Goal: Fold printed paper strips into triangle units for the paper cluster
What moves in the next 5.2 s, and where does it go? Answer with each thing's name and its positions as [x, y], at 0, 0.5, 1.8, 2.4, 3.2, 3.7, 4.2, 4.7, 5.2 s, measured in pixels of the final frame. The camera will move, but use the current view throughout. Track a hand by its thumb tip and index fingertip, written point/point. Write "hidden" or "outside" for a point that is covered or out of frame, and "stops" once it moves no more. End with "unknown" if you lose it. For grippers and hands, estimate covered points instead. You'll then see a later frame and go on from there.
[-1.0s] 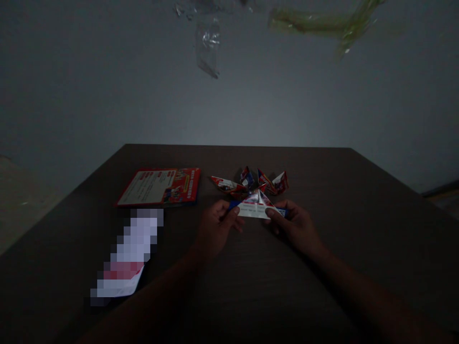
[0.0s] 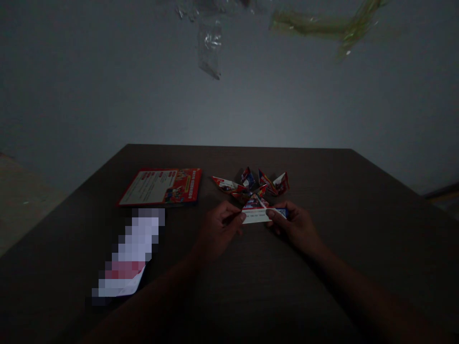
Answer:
left hand: [244, 216]/[241, 217] [245, 215]/[242, 215] [245, 213]/[245, 226] [245, 216]/[247, 223] [246, 214]/[251, 222] [243, 211]/[248, 217] stops
right hand: [270, 211]/[272, 212] [269, 213]/[272, 214] [270, 211]/[269, 215] [269, 211]/[269, 215] [274, 206]/[277, 201] [274, 208]/[273, 204] [274, 207]/[269, 204] [272, 208]/[271, 209] [272, 211]/[271, 212]

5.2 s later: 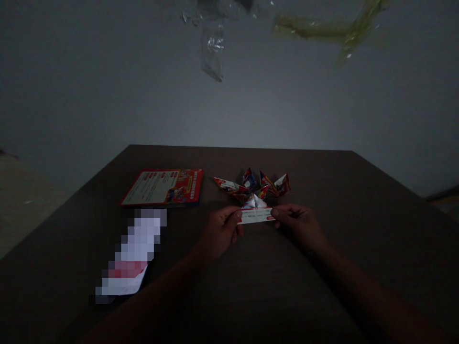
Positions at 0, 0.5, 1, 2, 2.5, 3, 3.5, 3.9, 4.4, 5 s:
right hand: [273, 212]/[272, 213] [270, 220]/[278, 225] [272, 213]/[280, 231] [270, 212]/[278, 228] [270, 213]/[278, 228] [270, 214]/[273, 224] [269, 216]/[267, 209] [269, 214]/[266, 220] [272, 213]/[273, 220] [272, 213]/[270, 218]

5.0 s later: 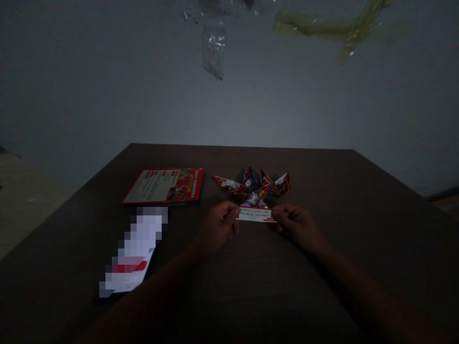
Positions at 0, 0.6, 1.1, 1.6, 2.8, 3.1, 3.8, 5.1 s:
folded printed paper sheet: [255, 210] [256, 208] [252, 209] [250, 212] [265, 229] [265, 231] [258, 224] [257, 223]
left hand: [241, 208]/[241, 216] [240, 208]/[239, 202] [246, 215]/[243, 206] [245, 218]/[245, 203] [265, 249]/[271, 209] [268, 252]/[270, 207] [253, 238]/[256, 200] [252, 218]/[254, 225]
right hand: [273, 211]/[271, 216] [272, 209]/[268, 210] [271, 211]/[265, 209] [265, 221]/[260, 212] [261, 227]/[264, 233] [261, 227]/[257, 230] [260, 240]/[251, 217] [265, 223]/[258, 220]

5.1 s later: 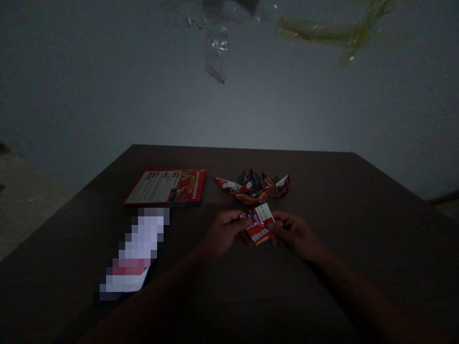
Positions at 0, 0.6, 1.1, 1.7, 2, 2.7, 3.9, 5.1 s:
folded printed paper sheet: [259, 225] [260, 219] [263, 217] [263, 208] [261, 208] [264, 208] [261, 225] [262, 238]
left hand: [255, 219]/[256, 226] [243, 218]/[249, 201] [254, 227]/[258, 219] [251, 219]/[253, 214] [248, 218]/[248, 213] [252, 220]/[251, 221] [256, 224]/[259, 221] [263, 230]/[261, 236]
right hand: [267, 224]/[260, 222] [274, 214]/[273, 208] [279, 217]/[278, 219] [275, 221]/[274, 216] [273, 223]/[272, 217] [277, 217]/[278, 215] [272, 228]/[274, 219] [269, 234]/[266, 231]

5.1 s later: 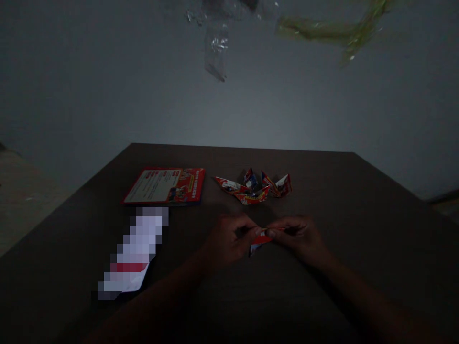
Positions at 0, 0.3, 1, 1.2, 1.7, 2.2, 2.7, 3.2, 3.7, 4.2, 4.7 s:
folded printed paper sheet: [260, 239] [259, 235] [264, 238] [265, 242] [272, 245] [271, 239] [273, 231] [275, 228] [271, 229] [268, 227] [262, 228]
left hand: [261, 231]/[259, 236] [256, 228]/[255, 234] [261, 233]/[254, 248] [263, 234]/[253, 252] [268, 238]/[263, 261] [266, 233]/[262, 255] [270, 237]/[269, 258] [273, 243]/[272, 260] [268, 240]/[265, 256] [263, 227]/[263, 247] [262, 230]/[261, 245]
right hand: [267, 235]/[265, 231] [271, 228]/[270, 229] [270, 236]/[268, 243] [268, 238]/[269, 249] [270, 242]/[274, 260] [268, 239]/[275, 259] [270, 231]/[278, 255] [271, 230]/[280, 252] [269, 232]/[277, 253] [273, 230]/[278, 256] [273, 225]/[276, 252]

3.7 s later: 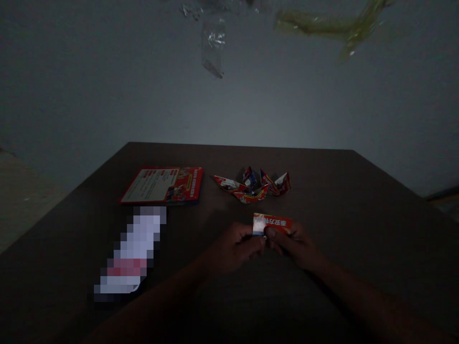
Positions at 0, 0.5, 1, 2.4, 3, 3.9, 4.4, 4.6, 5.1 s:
folded printed paper sheet: [270, 228] [268, 226] [262, 227] [260, 240] [260, 228] [254, 227] stops
left hand: [267, 240]/[265, 256] [263, 227]/[263, 246] [262, 229]/[261, 245] [261, 229]/[260, 248] [259, 224]/[259, 223] [260, 230]/[256, 219] [253, 229]/[254, 216] [252, 230]/[254, 216] [251, 226]/[251, 209]
right hand: [269, 231]/[277, 253] [273, 230]/[278, 255] [273, 224]/[276, 251] [267, 233]/[280, 249] [266, 227]/[264, 237] [261, 236]/[256, 238] [264, 225]/[264, 235] [265, 224]/[261, 231] [265, 225]/[264, 229]

